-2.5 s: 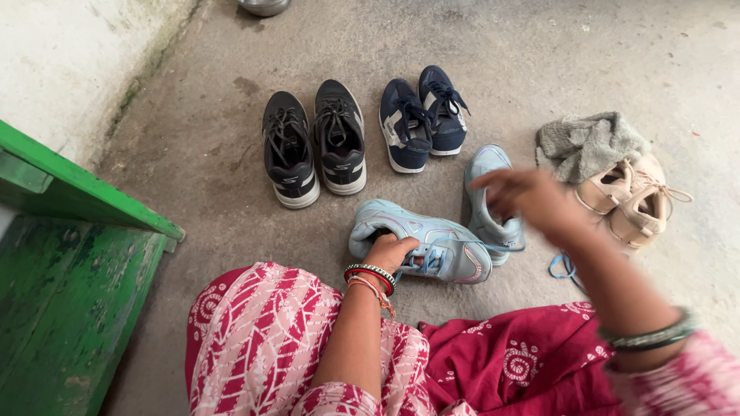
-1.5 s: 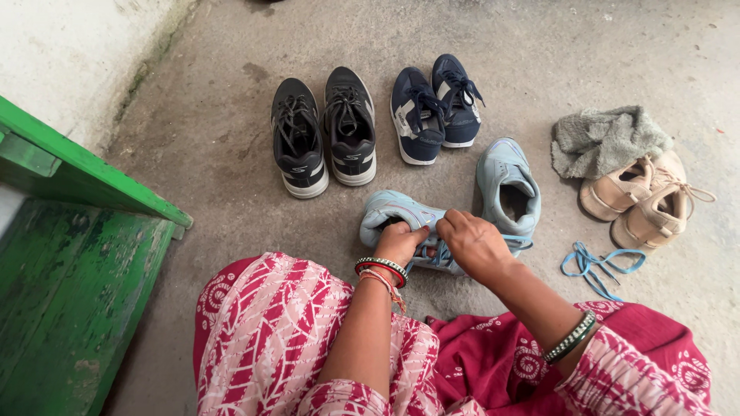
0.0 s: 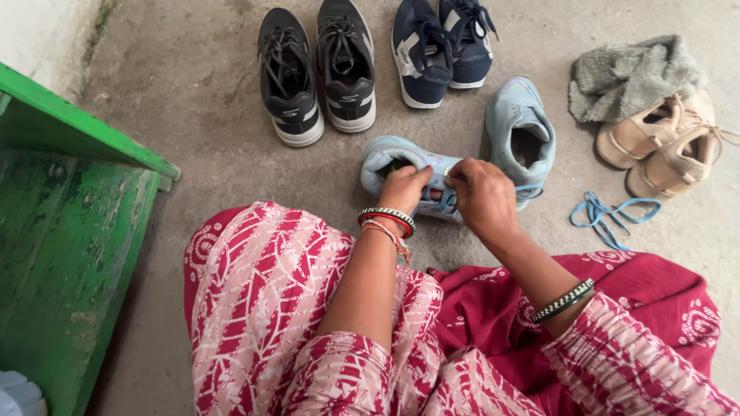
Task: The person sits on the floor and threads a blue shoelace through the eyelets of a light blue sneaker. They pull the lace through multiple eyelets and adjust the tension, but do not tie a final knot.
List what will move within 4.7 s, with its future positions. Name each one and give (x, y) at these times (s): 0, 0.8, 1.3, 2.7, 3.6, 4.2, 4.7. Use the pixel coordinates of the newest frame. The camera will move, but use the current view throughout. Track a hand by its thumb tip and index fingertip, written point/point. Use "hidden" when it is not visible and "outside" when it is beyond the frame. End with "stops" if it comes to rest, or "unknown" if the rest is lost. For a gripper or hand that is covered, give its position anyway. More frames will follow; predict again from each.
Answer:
blue shoelace: (445, 199) (451, 186) (443, 191) (439, 191) (448, 182) (476, 193) (504, 204)
left hand: (430, 169)/(437, 174) (442, 179)/(433, 167) (436, 181)/(436, 175) (429, 185)/(425, 188) (423, 194)/(422, 170) (425, 194)/(418, 167) (433, 182)/(425, 176)
right hand: (452, 181)/(455, 177) (450, 168)/(458, 161) (448, 177)/(449, 171) (450, 190)/(439, 177) (457, 214)/(459, 209) unknown

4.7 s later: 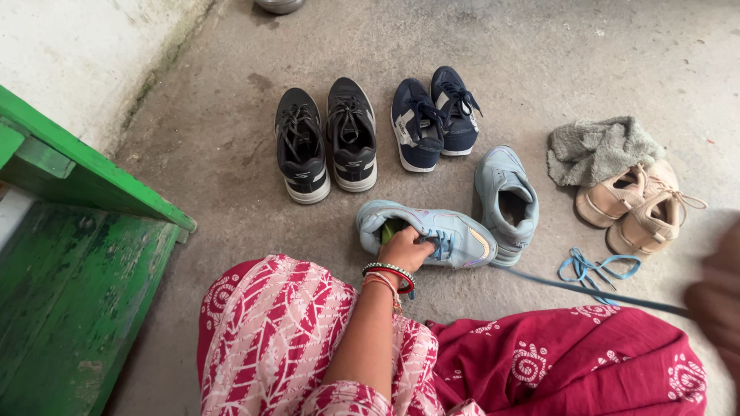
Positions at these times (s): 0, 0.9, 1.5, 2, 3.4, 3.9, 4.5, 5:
blue shoelace: (491, 266) (436, 252) (429, 259) (450, 223) (437, 251) (439, 245) (449, 243) (445, 252)
left hand: (430, 244)/(423, 237) (429, 228)/(435, 236) (421, 243)/(418, 227) (423, 248)/(416, 227) stops
right hand: (731, 253)/outside (428, 266)/(435, 272) (463, 264)/(466, 266) (672, 8)/(635, 23) (438, 242)/(435, 239) (443, 230)/(443, 228) (491, 287)/(476, 278) (492, 272)/(486, 272)

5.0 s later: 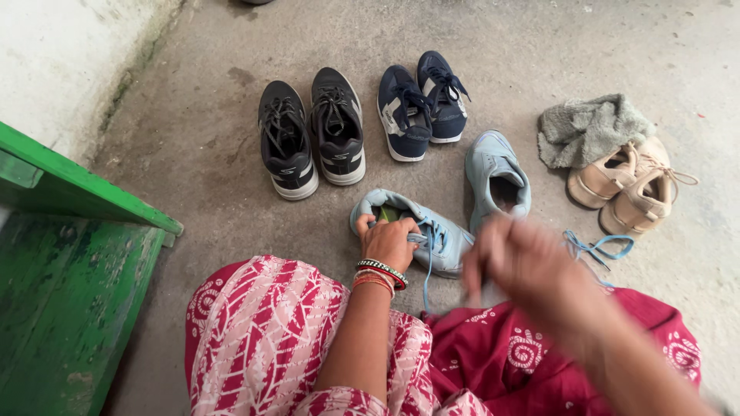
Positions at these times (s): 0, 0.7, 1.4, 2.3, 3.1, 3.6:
left hand: (417, 245)/(416, 237) (413, 245)/(411, 239) (408, 246)/(409, 228) (405, 241)/(403, 222) (403, 243)/(404, 223) (409, 246)/(408, 230)
right hand: (481, 263)/(475, 264) (430, 234)/(426, 229) (425, 247)/(417, 237) (424, 247)/(421, 242) (426, 245)/(419, 236) (432, 213)/(430, 211)

